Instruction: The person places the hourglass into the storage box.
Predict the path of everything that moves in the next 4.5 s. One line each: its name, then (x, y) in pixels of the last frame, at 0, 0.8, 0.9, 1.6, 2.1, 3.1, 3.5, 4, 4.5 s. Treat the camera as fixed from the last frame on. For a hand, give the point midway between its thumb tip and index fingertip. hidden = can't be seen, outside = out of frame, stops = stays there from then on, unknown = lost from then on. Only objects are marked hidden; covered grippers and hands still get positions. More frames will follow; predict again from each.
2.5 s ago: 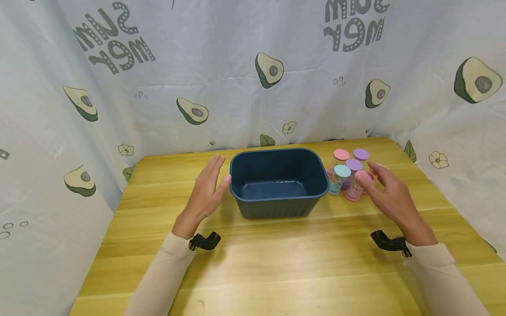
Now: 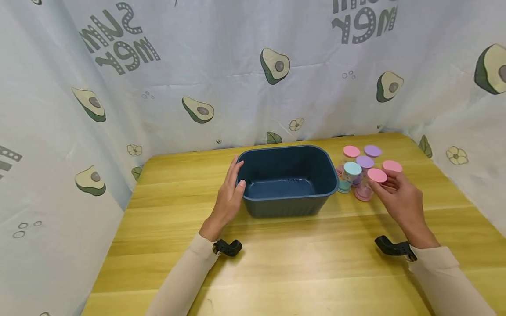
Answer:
pink hourglass: (370, 185) (370, 182) (369, 182) (370, 171) (367, 160) (328, 158) (314, 158) (299, 158) (284, 163)
right hand: (389, 177) (388, 174) (388, 173) (388, 161) (387, 148) (345, 147) (329, 146) (310, 145) (292, 152)

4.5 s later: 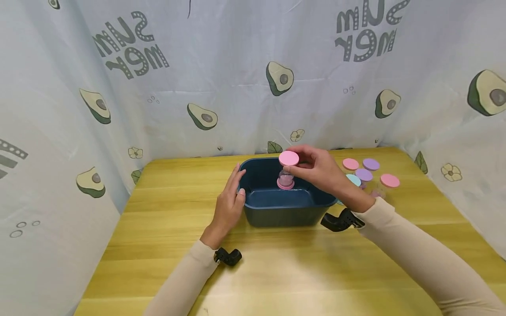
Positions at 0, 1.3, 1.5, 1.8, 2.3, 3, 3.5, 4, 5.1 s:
pink hourglass: (287, 171) (266, 189) (264, 191) (263, 192) (265, 195) (266, 201) stops
right hand: (296, 161) (272, 182) (271, 184) (270, 187) (270, 190) (271, 198) (272, 201) (272, 203) (270, 193)

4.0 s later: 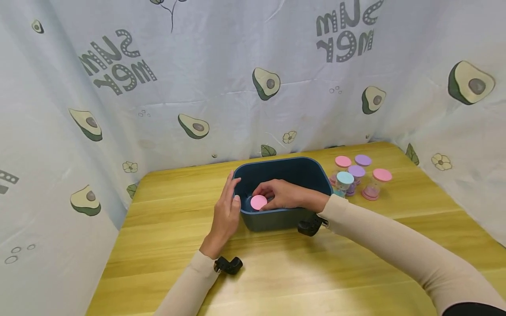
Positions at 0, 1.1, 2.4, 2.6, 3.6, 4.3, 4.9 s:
right hand: (266, 205) (263, 196) (294, 184) (302, 183) (340, 172) (367, 167) (386, 165)

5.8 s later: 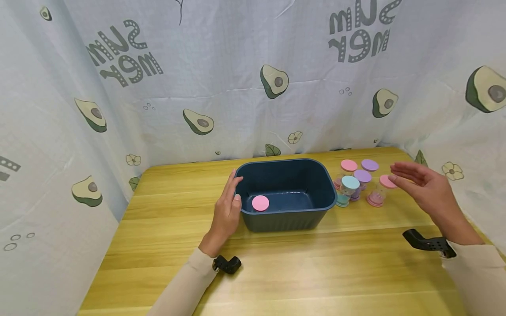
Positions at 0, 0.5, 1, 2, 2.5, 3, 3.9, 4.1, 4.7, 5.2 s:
pink hourglass: (382, 191) (382, 191) (382, 191) (381, 191) (381, 190) (382, 185) (378, 181) (380, 179) (377, 177) (373, 175)
right hand: (405, 172) (409, 176) (405, 179) (399, 185) (401, 182) (401, 178) (397, 173) (398, 171) (398, 168) (394, 165)

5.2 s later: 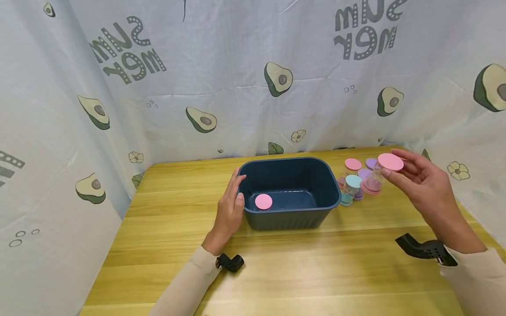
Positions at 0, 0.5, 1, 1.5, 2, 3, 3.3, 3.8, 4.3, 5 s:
pink hourglass: (380, 175) (374, 175) (363, 174) (352, 174) (333, 175) (303, 185) (297, 188) (292, 189) (287, 192) (285, 194)
right hand: (401, 164) (392, 166) (383, 164) (368, 165) (347, 165) (315, 176) (307, 179) (300, 181) (295, 185) (292, 190)

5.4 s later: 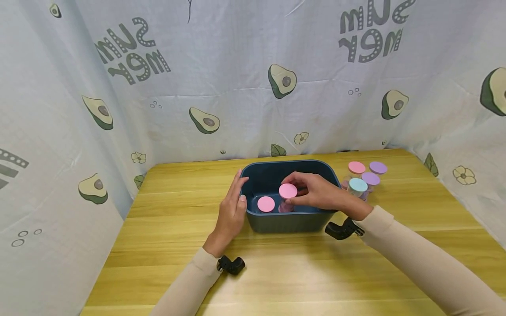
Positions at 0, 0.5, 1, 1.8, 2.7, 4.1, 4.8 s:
right hand: (295, 196) (296, 200) (297, 204) (298, 206) (295, 202) (307, 185) (325, 181)

